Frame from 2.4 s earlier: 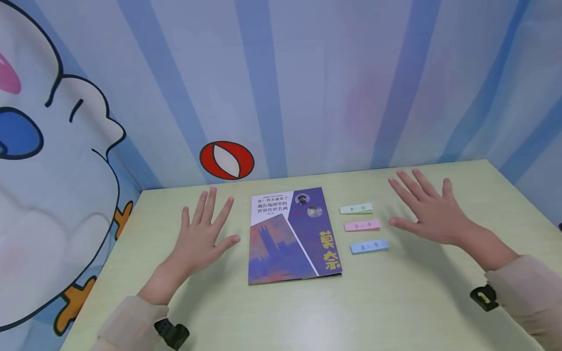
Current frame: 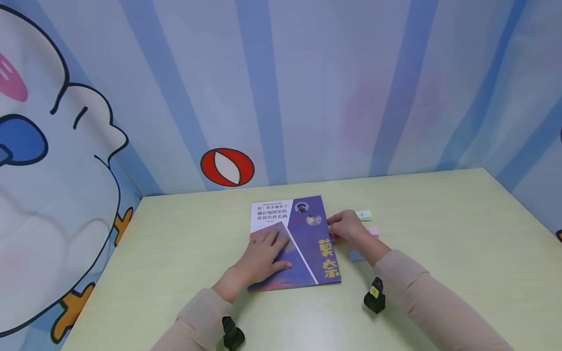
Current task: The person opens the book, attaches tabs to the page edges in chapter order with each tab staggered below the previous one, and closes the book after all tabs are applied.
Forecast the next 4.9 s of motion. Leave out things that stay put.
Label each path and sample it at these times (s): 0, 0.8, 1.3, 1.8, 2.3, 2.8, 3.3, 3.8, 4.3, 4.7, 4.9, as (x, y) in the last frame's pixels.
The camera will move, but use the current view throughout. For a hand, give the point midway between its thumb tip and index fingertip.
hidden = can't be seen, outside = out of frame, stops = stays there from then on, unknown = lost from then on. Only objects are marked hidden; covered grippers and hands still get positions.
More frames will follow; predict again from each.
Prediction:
purple paperback art book: (294, 243) (295, 241) (294, 240) (293, 239) (292, 237) (290, 237) (288, 237) (290, 240) (285, 239) (279, 238) (272, 238)
left hand: (290, 244) (292, 245) (300, 242) (311, 236) (326, 228) (327, 232) (311, 223) (291, 218) (264, 223) (241, 224) (228, 226)
right hand: (324, 223) (323, 220) (321, 221) (321, 218) (320, 214) (317, 211) (302, 203) (288, 203) (271, 214) (261, 220) (256, 223)

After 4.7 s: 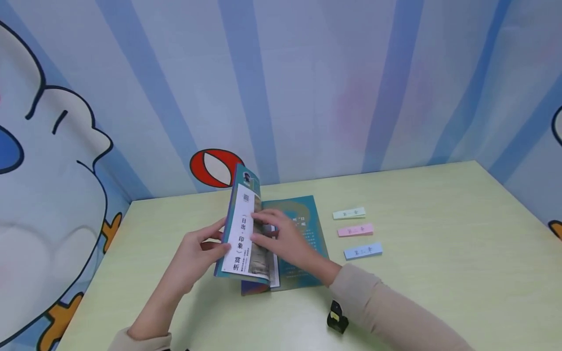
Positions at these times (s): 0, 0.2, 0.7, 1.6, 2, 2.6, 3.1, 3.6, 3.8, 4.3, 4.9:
purple paperback art book: (270, 240) (264, 240) (251, 241) (243, 247) stops
left hand: (232, 227) (218, 229) (191, 234) (164, 253) (168, 260) (188, 245) (237, 223) (241, 226) stops
right hand: (252, 222) (247, 225) (236, 236) (228, 272) (230, 277) (230, 278) (231, 279) (231, 279) (233, 280) (240, 294) (242, 286)

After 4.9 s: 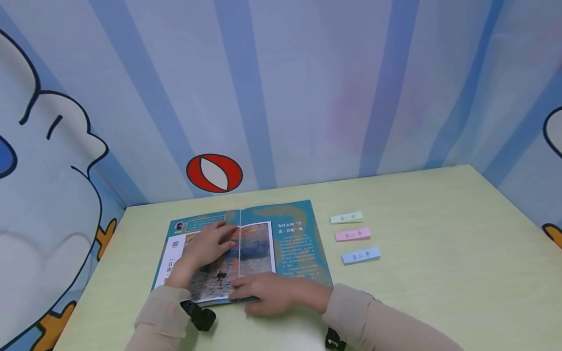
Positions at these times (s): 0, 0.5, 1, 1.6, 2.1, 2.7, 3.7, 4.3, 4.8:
left hand: (240, 229) (256, 224) (276, 220) (298, 216) (312, 211) (325, 210) (335, 215) (335, 217) (335, 211)
right hand: (239, 292) (261, 263) (289, 228) (316, 211) (337, 205) (345, 208) (344, 217) (344, 218) (346, 211)

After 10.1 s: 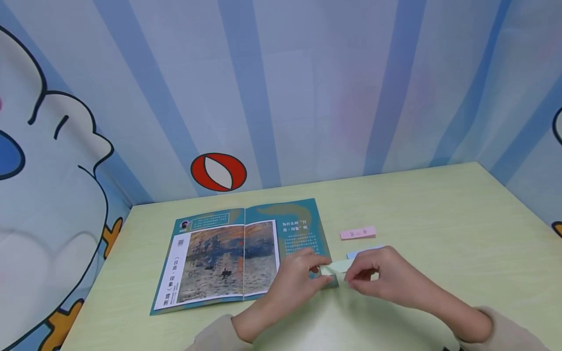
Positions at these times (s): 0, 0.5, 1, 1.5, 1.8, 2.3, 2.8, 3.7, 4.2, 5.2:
pale green sticky tab pad: (338, 267) (339, 266) (339, 265) (340, 267) (356, 276) (364, 293) (364, 297) stops
single pale green labeled tab: (335, 273) (333, 277) (333, 279) (336, 282) (335, 269) (338, 262) (339, 255) (334, 219) (325, 207) (325, 207)
left hand: (329, 263) (328, 263) (327, 262) (329, 264) (343, 271) (349, 287) (344, 285) (307, 219) (307, 208) unknown
right hand: (341, 277) (342, 281) (343, 281) (348, 267) (350, 255) (351, 248) (351, 242) (341, 211) (331, 201) (330, 200)

